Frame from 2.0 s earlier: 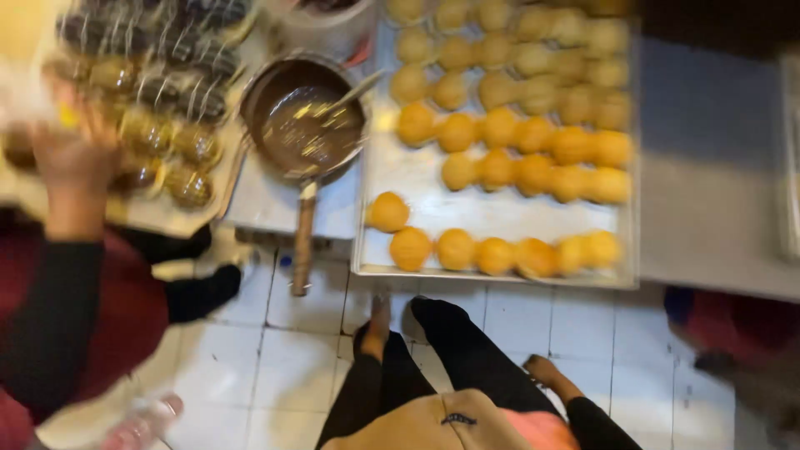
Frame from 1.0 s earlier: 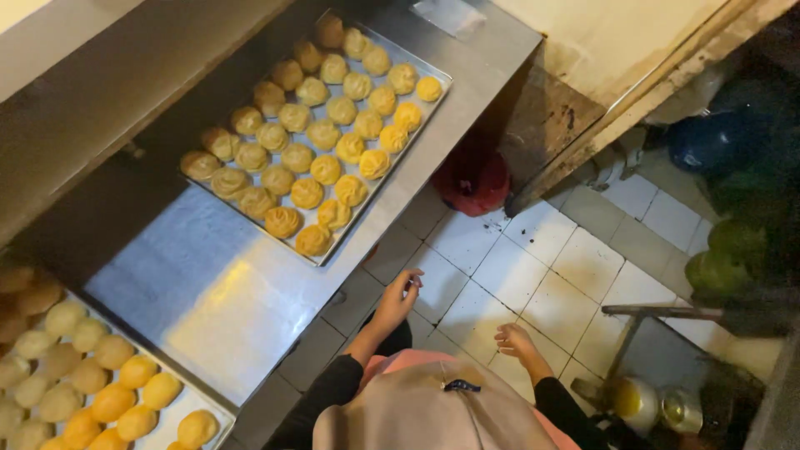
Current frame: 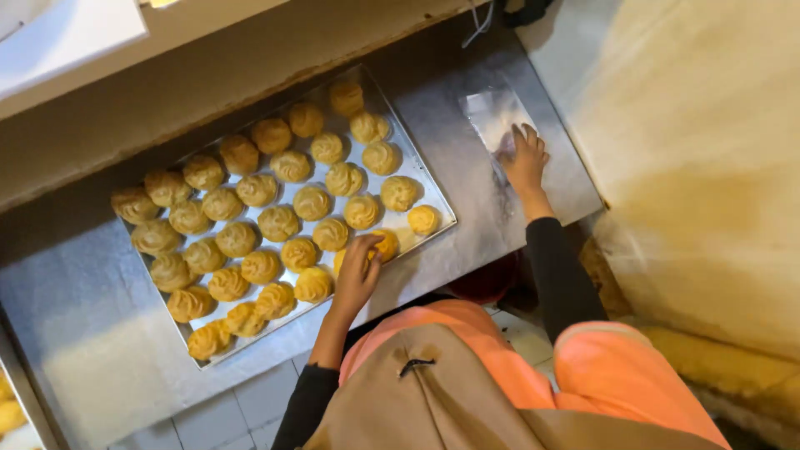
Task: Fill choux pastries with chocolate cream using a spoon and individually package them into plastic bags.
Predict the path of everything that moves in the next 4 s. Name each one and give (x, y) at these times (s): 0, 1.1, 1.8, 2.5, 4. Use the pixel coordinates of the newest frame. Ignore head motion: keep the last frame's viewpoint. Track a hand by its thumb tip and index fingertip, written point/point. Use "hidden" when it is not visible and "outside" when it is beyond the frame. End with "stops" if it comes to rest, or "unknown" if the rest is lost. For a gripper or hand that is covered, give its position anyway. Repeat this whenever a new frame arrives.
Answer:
stack of clear plastic bags: (498, 121) (536, 97) (577, 36) outside (266, 41)
left hand: (380, 256)/(384, 238) (485, 125)/(489, 118) (522, 106)/(512, 90) outside (327, 98)/(322, 122)
right hand: (500, 156)/(512, 128) (535, 113)/(538, 123) (583, 76)/(579, 75) outside (321, 33)/(312, 20)

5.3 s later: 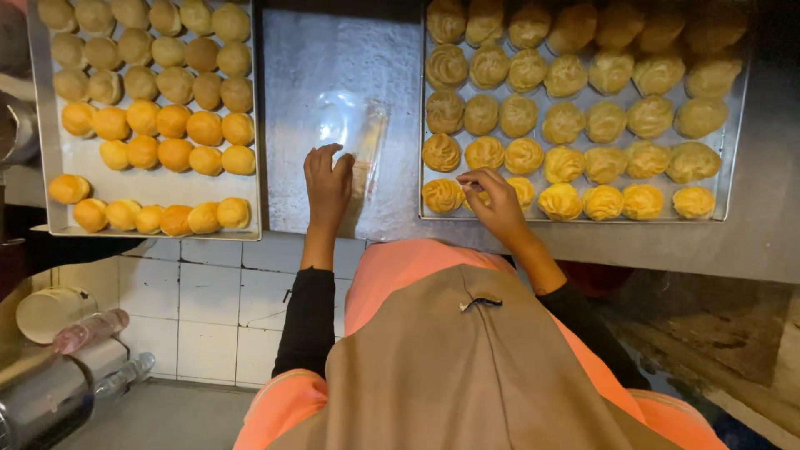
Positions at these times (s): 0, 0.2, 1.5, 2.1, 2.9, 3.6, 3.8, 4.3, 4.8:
swirled choux pastry: (442, 195) (442, 195) (442, 195) (442, 195) (449, 175) (459, 163) (454, 163) (449, 158) (441, 144)
single clear plastic bag: hidden (340, 144) (395, 167) (435, 145) (389, 162) (414, 149) (419, 146) (440, 155) (451, 151)
left hand: (351, 160)/(350, 158) (358, 148)/(356, 149) (386, 165)/(395, 160) (414, 182)/(346, 147) (347, 142)/(349, 124) (388, 139)/(388, 119) (390, 139)/(386, 114) (444, 164)/(394, 109) (461, 176)/(406, 104)
right hand: (465, 189)/(457, 182) (421, 182)/(422, 147) (405, 195)/(405, 186) (407, 196)/(428, 171) (439, 190)/(458, 168) (469, 177)/(470, 138) (481, 160)/(467, 131) (473, 172)/(479, 143) (484, 163)/(483, 148)

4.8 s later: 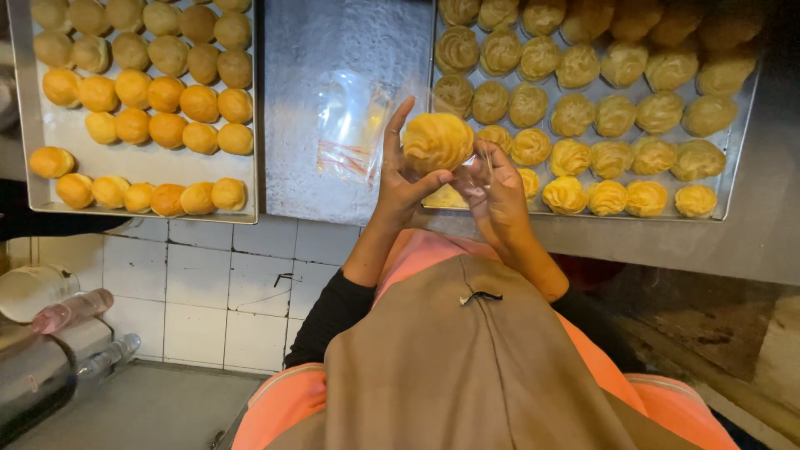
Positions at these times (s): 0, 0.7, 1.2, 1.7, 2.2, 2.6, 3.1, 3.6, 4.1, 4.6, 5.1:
swirled choux pastry: (438, 143) (407, 162) (411, 281) hidden hidden hidden (514, 251) (506, 247) (477, 227) (419, 212) (400, 189)
single clear plastic bag: (444, 150) (377, 217) (405, 316) (478, 260) (478, 263) (476, 262) (524, 266) (522, 264) (503, 258) (418, 214) (398, 190)
left hand: (453, 177)/(401, 100) (414, 169)/(446, 144) (466, 207)/(470, 166) (468, 210)/(450, 224) (468, 202)/(469, 206) (446, 213)/(448, 213) (332, 159)/(319, 150) (445, 196)/(440, 189) (414, 162)/(394, 165) (372, 175)/(350, 159) (386, 194)/(383, 179)
right hand: (476, 164)/(476, 149) (448, 186)/(459, 177) (456, 209)/(449, 210) (471, 198)/(468, 192) (463, 203)/(462, 202) (454, 209)/(454, 212) (500, 187)/(503, 186) (494, 195)/(500, 189) (482, 173)/(471, 168) (435, 176)/(435, 175) (397, 161)/(405, 148)

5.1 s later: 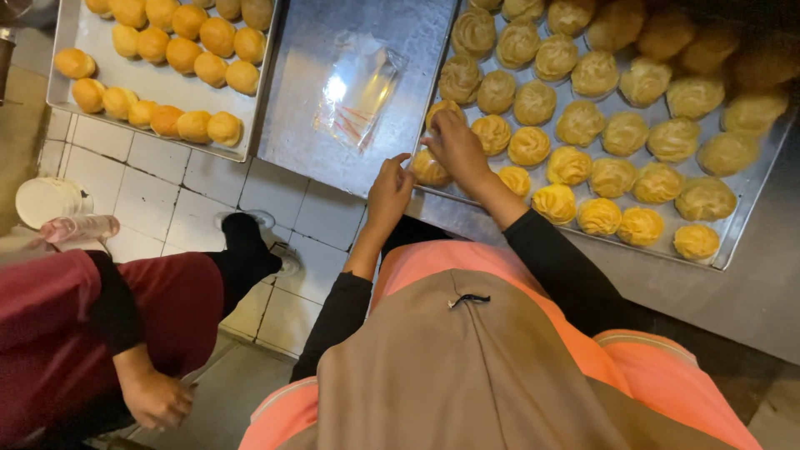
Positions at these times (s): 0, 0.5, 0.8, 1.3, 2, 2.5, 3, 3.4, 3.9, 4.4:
swirled choux pastry: (431, 167) (430, 151) (427, 154) (403, 188) stops
single clear plastic bag: (430, 167) (430, 151) (427, 154) (403, 188) stops
single clear plastic bag: hidden hidden hidden hidden hidden hidden hidden hidden (332, 101) (410, 201)
left hand: (410, 174)/(408, 159) (418, 134)/(420, 129) (420, 137)/(419, 129) (390, 136)/(386, 104) (394, 109)/(411, 103) (370, 112)/(391, 98) (375, 102)/(369, 80) (354, 129)/(348, 111) (325, 109)/(326, 115) (422, 196)/(404, 162)
right hand: (424, 141)/(434, 127) (454, 159)/(456, 144) (452, 163)/(453, 148) (505, 213)/(514, 202) (523, 227)/(529, 227) (519, 228)/(524, 223) (500, 218)/(502, 213) (493, 214)/(494, 211) (487, 201)/(482, 193) (429, 206)/(422, 179)

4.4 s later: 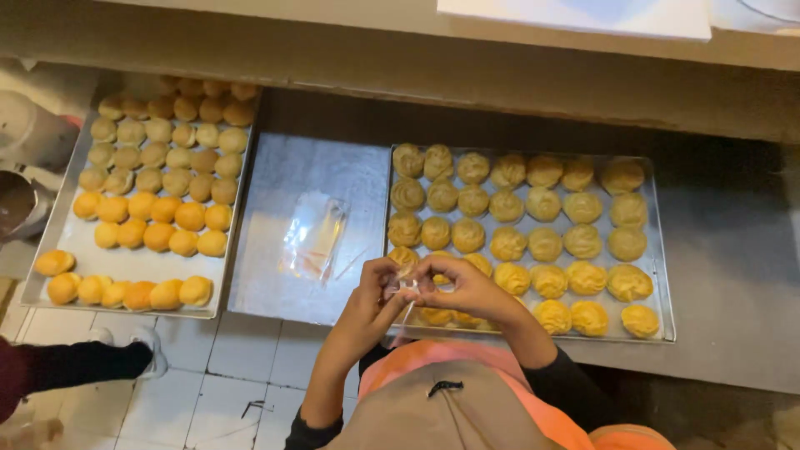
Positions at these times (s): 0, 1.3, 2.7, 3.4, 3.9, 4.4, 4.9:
swirled choux pastry: (402, 259) (402, 259) (463, 275) (487, 282) (474, 285) (461, 272) (447, 274)
single clear plastic bag: (404, 297) (455, 269) (426, 294) (433, 295) (439, 286) (442, 257) (458, 275)
left hand: (412, 292)/(399, 268) (472, 298)/(477, 291) (392, 279)/(388, 265) (395, 275)/(388, 262) (406, 274)/(395, 254) (460, 288)/(414, 251) (488, 292)/(461, 256)
right hand: (418, 301)/(413, 282) (453, 328)/(450, 304) (458, 287)/(481, 272) (488, 302)/(486, 265) (501, 288)/(481, 270) (484, 283)/(497, 276) (496, 290)/(480, 281)

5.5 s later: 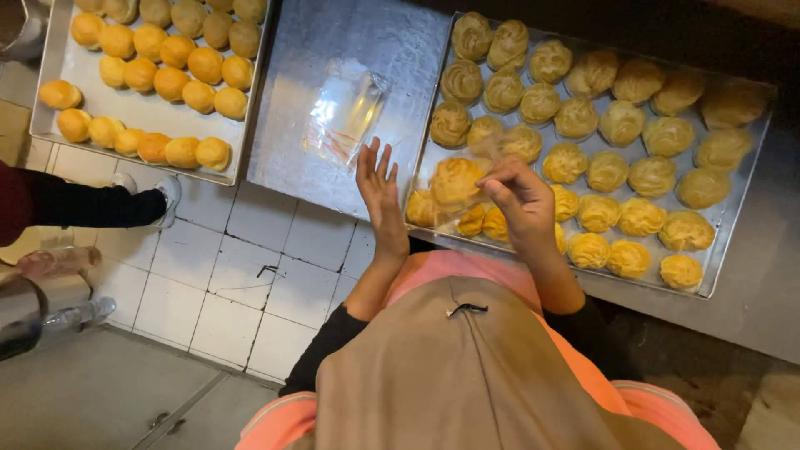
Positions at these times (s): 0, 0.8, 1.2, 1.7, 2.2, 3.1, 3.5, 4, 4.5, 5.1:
swirled choux pastry: (458, 183) (485, 182) (491, 180) (509, 173) (502, 190) (477, 171) (473, 172) (470, 176) (447, 167) (454, 165)
single clear plastic bag: (465, 183) (486, 185) (492, 180) (506, 171) (498, 187) (477, 169) (473, 170) (468, 175) (447, 167) (454, 165)
left hand: (392, 184)/(362, 145) (491, 208)/(493, 199) (498, 208)/(495, 210) (316, 113)/(320, 118) (497, 191)/(491, 160) (443, 154)/(452, 159) (443, 162)/(457, 142) (448, 167)/(435, 169) (436, 171)/(436, 148) (413, 147)/(408, 122)
right hand: (487, 184)/(482, 184) (494, 203)/(496, 196) (495, 202)/(498, 198) (545, 182)/(552, 180) (531, 190)/(538, 186) (523, 167)/(503, 149) (482, 194)/(496, 165) (490, 168)/(490, 164) (463, 164)/(465, 156) (469, 191)/(478, 151)

